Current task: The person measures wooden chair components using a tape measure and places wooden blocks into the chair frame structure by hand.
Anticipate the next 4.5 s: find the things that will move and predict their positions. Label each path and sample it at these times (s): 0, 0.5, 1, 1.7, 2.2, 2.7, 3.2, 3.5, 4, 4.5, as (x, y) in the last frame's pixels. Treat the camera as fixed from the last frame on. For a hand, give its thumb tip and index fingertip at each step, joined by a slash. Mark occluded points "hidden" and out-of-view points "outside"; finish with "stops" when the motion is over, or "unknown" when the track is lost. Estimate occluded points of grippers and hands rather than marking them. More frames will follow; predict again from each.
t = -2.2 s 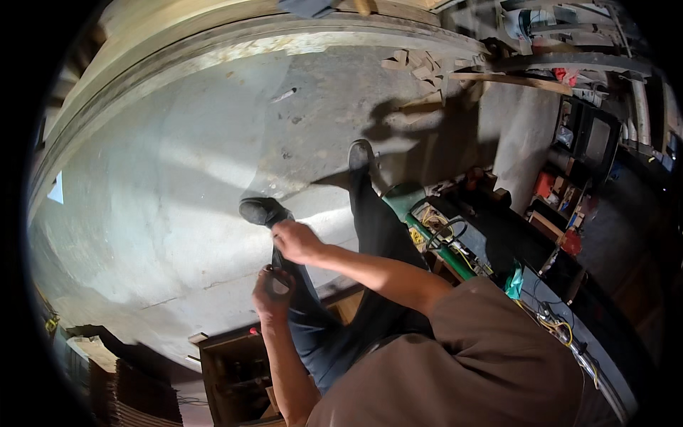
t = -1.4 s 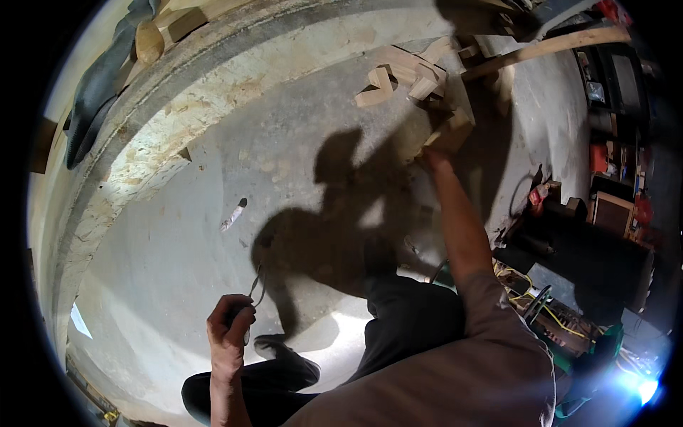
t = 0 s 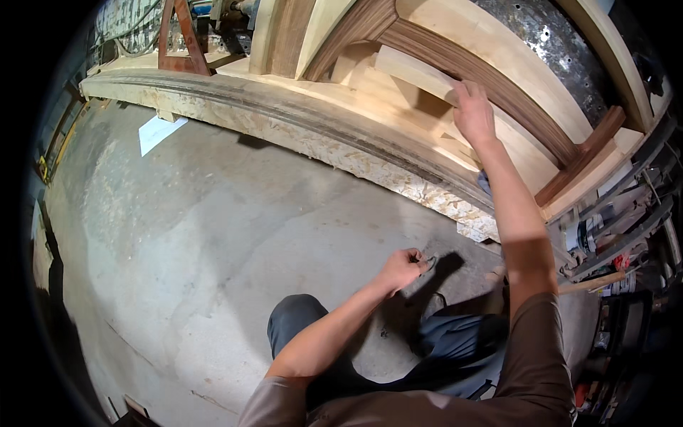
green tape measure: (419, 264) (396, 229) (351, 72) (364, 81) (371, 87) (371, 92) (374, 92) (369, 94) (362, 97) (368, 98)
pale wooden block: (432, 88) (429, 86) (416, 86) (414, 88) (421, 92) (415, 95) (418, 93) (414, 96) (408, 94) (406, 92)
left hand: (425, 263)/(424, 264) (405, 225)/(403, 218) (379, 92)/(364, 63) (379, 87)/(364, 69) (386, 94)/(375, 81) (386, 95)/(369, 82) (390, 93)/(376, 83) (384, 95)/(370, 83) (377, 102)/(365, 84) (386, 101)/(371, 84)
right hand: (463, 105)/(458, 84) (463, 102)/(464, 88) (466, 101)/(460, 85) (455, 92)/(453, 74) (457, 96)/(454, 77) (446, 95)/(450, 76) (447, 101)/(451, 84) (442, 98)/(448, 82) (421, 93)/(440, 59) (410, 85)/(419, 46)

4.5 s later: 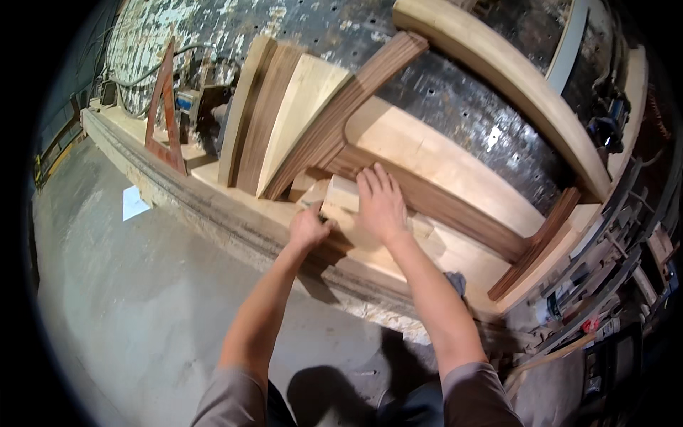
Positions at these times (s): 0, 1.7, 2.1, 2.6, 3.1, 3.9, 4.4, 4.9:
green tape measure: (320, 217) (65, 158) (81, 122) (92, 94) (102, 68) hidden hidden hidden
pale wooden block: (357, 208) hidden hidden hidden hidden (376, 204) stops
right hand: (355, 209)/(363, 171) (54, 165)/(60, 170) (79, 117)/(79, 128) (96, 88)/(93, 95) (103, 62)/(103, 69) unknown

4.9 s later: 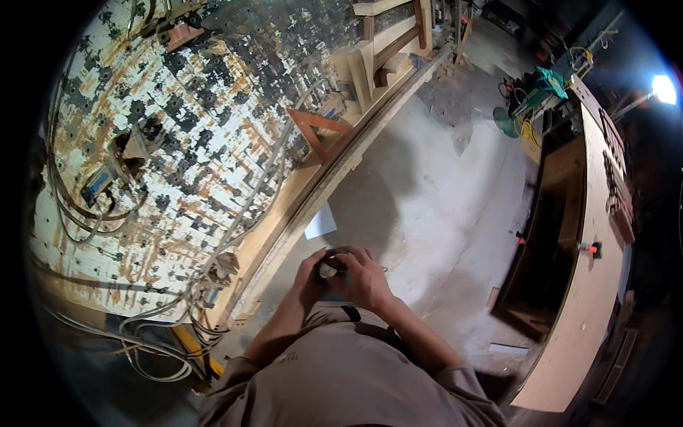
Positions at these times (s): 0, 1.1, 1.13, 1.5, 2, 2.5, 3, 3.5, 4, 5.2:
green tape measure: (332, 265) (384, 244) (395, 247) (431, 197) (418, 161) (422, 170) (439, 167) (438, 161) (411, 192) (243, 291)
left hand: (322, 250)/(334, 252) (384, 238)/(374, 241) (401, 240)/(385, 244) (426, 195)/(426, 197) (406, 160)/(408, 162) (411, 169)/(413, 172) (427, 167)/(429, 169) (425, 171)/(428, 164) (407, 218)/(407, 213) unknown
right hand: (338, 274)/(343, 253) (415, 75)/(416, 86) (413, 74)/(414, 85) (396, 67)/(395, 74) (407, 58)/(407, 63) (402, 64)/(400, 70) (389, 68)/(388, 76) (438, 148)/(426, 149) (414, 191)/(403, 196) (244, 303)/(244, 291)

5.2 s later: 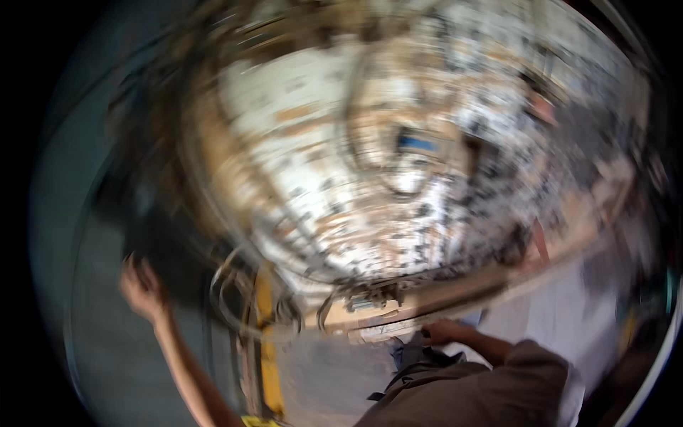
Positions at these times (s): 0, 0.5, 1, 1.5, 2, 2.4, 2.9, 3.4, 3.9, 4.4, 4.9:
green tape measure: (427, 333) (391, 326) (367, 364) (372, 364) (368, 357) (371, 373) (409, 393) (477, 418) outside (536, 414) (584, 381)
left hand: (143, 262)/(132, 253) (133, 165)/(128, 160) (126, 138)/(120, 132) (132, 153)/(124, 146) (128, 155)/(119, 148) (127, 168)/(121, 154) (319, 315)/(320, 309) (387, 356)/(385, 354) (495, 337)/(490, 333) (539, 320)/(534, 318) (566, 320)/(561, 318)
right hand: (422, 343)/(423, 332) (383, 334)/(391, 323) (356, 366)/(369, 361) (362, 366)/(375, 364) (358, 360)/(371, 357) (360, 372)/(373, 370) (402, 393)/(411, 390) (475, 415)/(479, 413) (515, 425)/(514, 425) (538, 409)/(534, 410) (586, 376)/(581, 377)

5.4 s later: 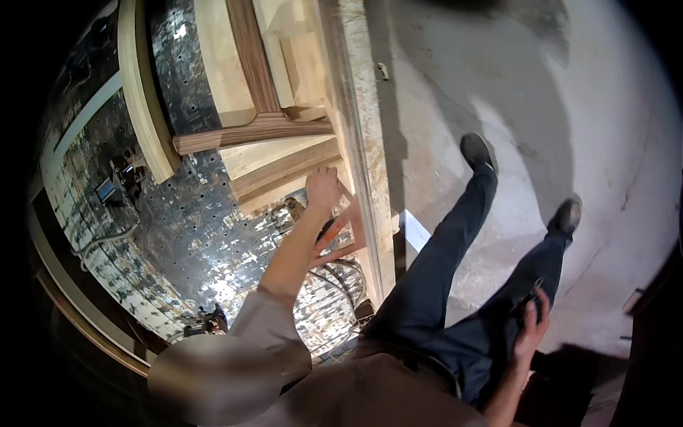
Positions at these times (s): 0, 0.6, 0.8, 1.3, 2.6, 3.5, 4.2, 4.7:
green tape measure: (533, 307) (493, 267) (487, 268) (487, 270) (303, 163) (185, 115) (200, 163) (199, 158)
left hand: (341, 182)/(339, 176) (283, 119)/(265, 111) (284, 119)/(265, 111) (291, 127)/(282, 111) (310, 167)/(311, 153) (214, 134)/(213, 134) (192, 147)/(197, 156) (186, 156)/(191, 162)
right hand: (532, 301)/(534, 288) (494, 258)/(495, 247) (489, 258)/(491, 248) (487, 262)/(490, 252) (289, 178)/(288, 146) (173, 26)/(178, 27) outside outside

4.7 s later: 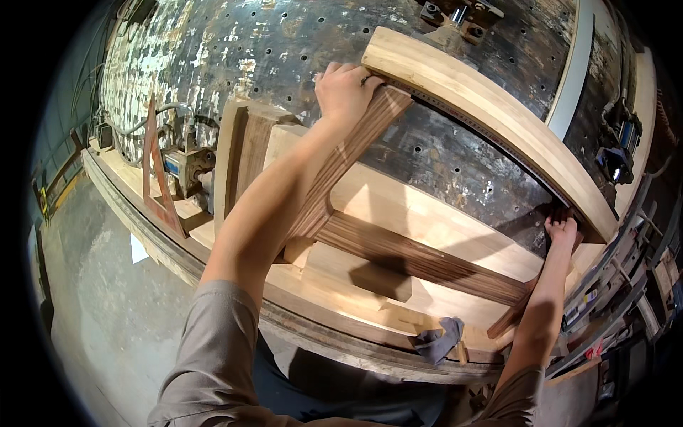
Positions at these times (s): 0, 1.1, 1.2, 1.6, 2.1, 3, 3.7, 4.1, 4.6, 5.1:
green tape measure: (365, 79) (365, 78) (365, 79) (366, 79) (425, 92) (301, 261) (290, 294) (284, 262) (291, 256) (283, 255)
left hand: (380, 78)/(367, 74) (379, 78)/(368, 74) (380, 77)/(369, 71) (382, 80)/(370, 73) (365, 86)/(354, 79) (309, 255)/(310, 225) (304, 270)/(304, 256) (288, 237)/(287, 243) (291, 232)/(293, 237) (286, 230)/(305, 228)
right hand: (569, 209)/(569, 205) (571, 209)/(570, 204) (571, 209)/(571, 204) (572, 209)/(572, 206) (577, 207)/(572, 206) (440, 277)/(447, 249) (434, 269)/(447, 247) stops

